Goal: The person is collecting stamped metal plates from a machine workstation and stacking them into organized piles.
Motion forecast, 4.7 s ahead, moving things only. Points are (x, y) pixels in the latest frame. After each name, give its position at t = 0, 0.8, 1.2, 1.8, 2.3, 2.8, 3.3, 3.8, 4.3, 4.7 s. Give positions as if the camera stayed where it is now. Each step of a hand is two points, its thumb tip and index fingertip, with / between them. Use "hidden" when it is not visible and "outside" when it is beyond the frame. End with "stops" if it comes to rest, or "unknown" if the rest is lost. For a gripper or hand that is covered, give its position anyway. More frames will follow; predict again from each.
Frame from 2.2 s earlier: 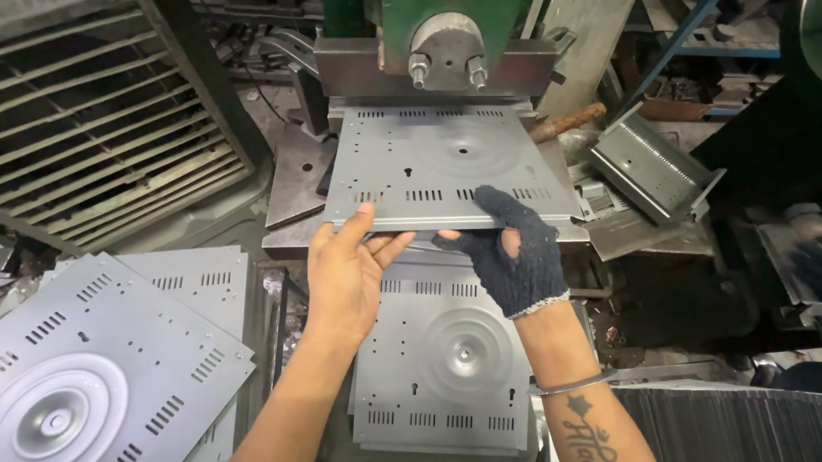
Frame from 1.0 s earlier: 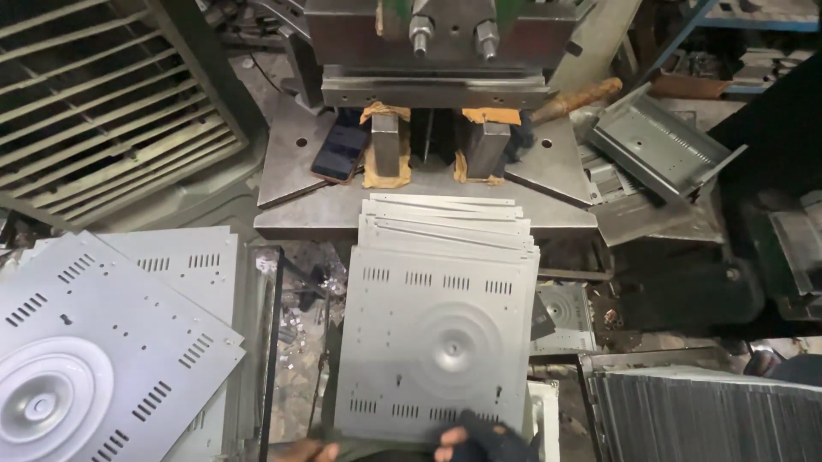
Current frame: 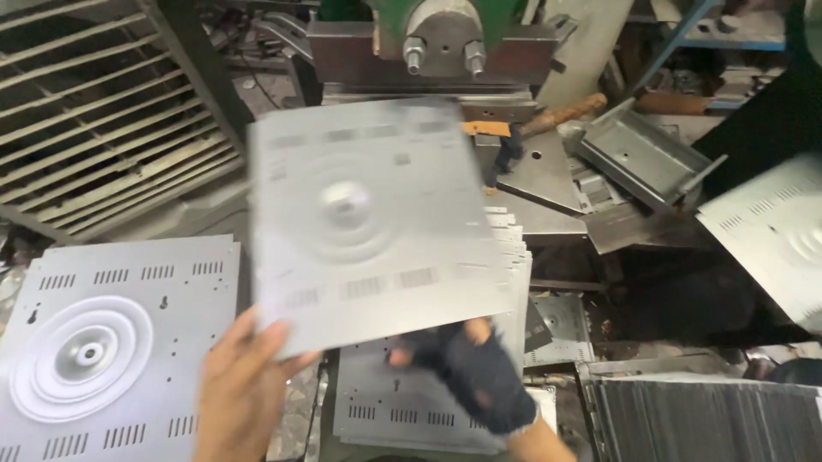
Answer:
stamped slotted metal plate: (372, 221) (457, 160) (445, 167) (471, 285) (427, 308) (504, 158) (433, 163) (435, 216) (426, 360) (426, 360)
stamped slotted metal plate: (116, 353) (116, 353) (116, 353) (116, 353) (116, 353) (116, 353) (116, 353) (116, 353) (115, 360) (99, 364)
left hand: (272, 336)/(284, 303) (454, 190)/(458, 211) (448, 174)/(429, 210) (385, 305)/(382, 270) (325, 292)/(364, 264) (427, 190)/(425, 171) (337, 191)/(340, 186) (361, 301)/(370, 293) (36, 336)/(55, 342) outside
right hand: (424, 339)/(416, 313) (461, 225)/(498, 193) (451, 231)/(482, 205) (506, 343)/(503, 316) (573, 331)/(556, 302) (588, 223)/(618, 186) (502, 225)/(544, 187) (548, 300)/(531, 293) (529, 298)/(511, 289) (288, 396)/(278, 376)

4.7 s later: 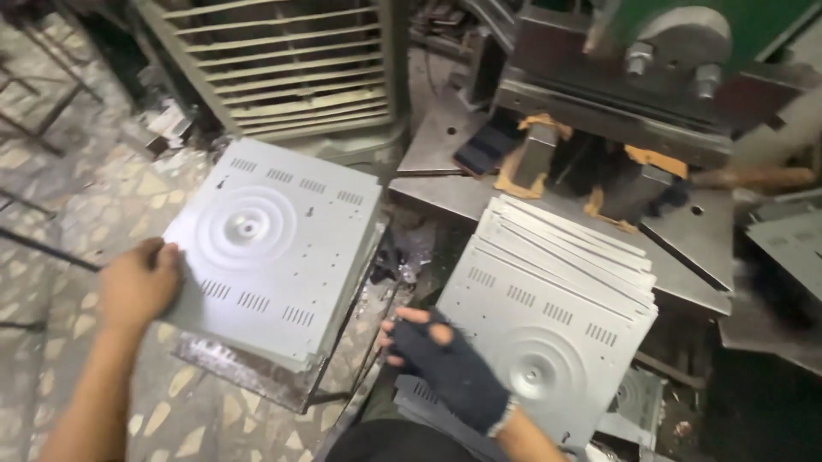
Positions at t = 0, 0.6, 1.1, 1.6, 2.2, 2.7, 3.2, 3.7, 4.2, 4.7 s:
stamped slotted metal plate: (267, 244) (252, 252) (249, 242) (247, 254) (246, 261) (241, 263) (582, 183) (740, 159) (694, 152) (656, 174)
left hand: (173, 253)/(161, 254) (169, 252)/(145, 258) (140, 246)/(135, 262) (132, 310)/(125, 304) (150, 331)/(137, 319) (117, 327)/(129, 321) (426, 222)/(442, 208) (687, 196)/(665, 196) (664, 165)/(600, 199) (616, 224)/(601, 231)
right hand: (408, 335)/(396, 314) (333, 345)/(321, 322) (321, 345)/(315, 321) (408, 282)/(390, 252) (463, 304)/(435, 300) (474, 324)/(452, 320) (551, 323)/(541, 309) (703, 250)/(775, 221) (641, 232)/(691, 219) (593, 281)/(609, 261)

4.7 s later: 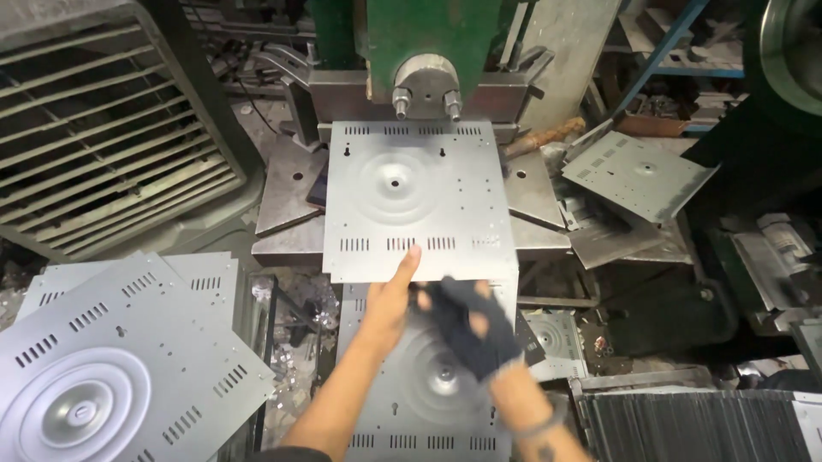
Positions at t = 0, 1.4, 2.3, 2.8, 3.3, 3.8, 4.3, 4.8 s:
stamped slotted metal plate: (417, 199) (411, 184) (419, 392) stops
stamped slotted metal plate: (109, 391) (109, 391) (111, 397) (404, 275) (446, 188) (406, 189) (407, 208) (421, 244)
left hand: (421, 242)/(421, 248) (345, 181)/(331, 184) (310, 348)/(294, 379) (344, 294)/(295, 260) (331, 191)/(380, 204) (410, 212)/(429, 242) (403, 264)/(410, 263) (333, 275)/(347, 251)
right hand: (433, 291)/(440, 268) (427, 248)/(458, 211) (399, 431)/(369, 436) (454, 360)/(454, 336) (477, 242)/(510, 214) (428, 251)/(460, 227) (449, 305)/(438, 292) (499, 334)/(500, 307)

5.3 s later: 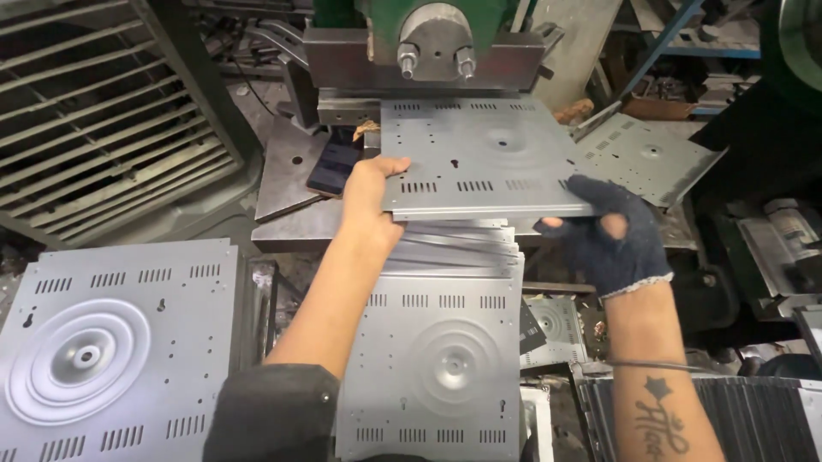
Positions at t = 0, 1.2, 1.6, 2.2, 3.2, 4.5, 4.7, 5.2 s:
stamped slotted metal plate: (478, 157) (425, 177) (428, 371) stops
stamped slotted metal plate: (118, 353) (118, 353) (118, 353) (100, 371) (63, 385) (86, 369) (81, 373) (81, 384)
left hand: (403, 164)/(394, 156) (343, 228)/(344, 220) (210, 273)/(197, 256) (24, 400)/outside (198, 297)/(154, 261) (225, 256)/(192, 251) (179, 252)/(158, 245) outside
right hand: (543, 227)/(572, 188) (487, 285)/(496, 245) (593, 343)/(583, 349) (343, 369)/(328, 360) (320, 440)/(314, 426) (335, 423)/(327, 412) (335, 422)/(327, 410) (338, 432)/(323, 415)

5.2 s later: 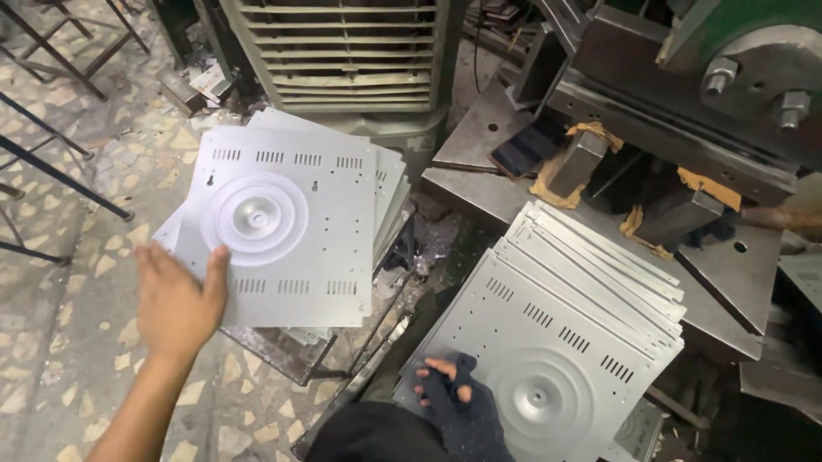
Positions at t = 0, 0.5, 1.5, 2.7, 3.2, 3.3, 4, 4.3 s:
stamped slotted metal plate: (283, 225) (256, 194) (551, 195) (733, 207) (697, 210) (697, 219) (641, 328) (631, 329)
left hand: (218, 250)/(160, 253) (110, 273)/(147, 281) (425, 243)/(403, 192) (732, 220)/(660, 234) (685, 249)/(624, 259) (658, 267)/(650, 283) (572, 303)/(568, 287) (555, 302)/(556, 296)
right hand: (432, 390)/(425, 366) (421, 392)/(415, 378) (532, 369)/(527, 327) (691, 281)/(759, 274) (629, 320)/(676, 295) (640, 357)/(649, 327) (674, 439)/(675, 408) (689, 431)/(667, 394)

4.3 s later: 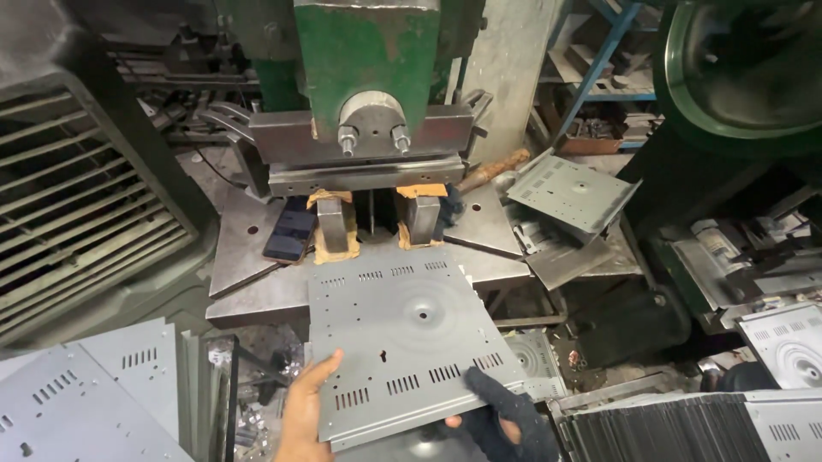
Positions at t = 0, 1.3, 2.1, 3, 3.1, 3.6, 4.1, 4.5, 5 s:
stamped slotted metal plate: (405, 336) (371, 213) (376, 236) (393, 439) stops
stamped slotted metal plate: (64, 417) (64, 417) (64, 417) (64, 417) outside outside (393, 256) (418, 223) (369, 234)
left hand: (334, 362)/(343, 351) (362, 302)/(341, 246) (370, 291)/(368, 290) outside/(263, 457) outside outside (324, 284)/(335, 285) (366, 261)/(377, 254) (372, 243)/(388, 269)
right hand: (475, 381)/(457, 362) (398, 268)/(429, 240) (435, 294)/(431, 282) (459, 433)/(437, 444) (451, 414)/(429, 423) (391, 411)/(372, 422) (431, 322)/(449, 290) (449, 274)/(475, 240) (388, 292)/(418, 259)

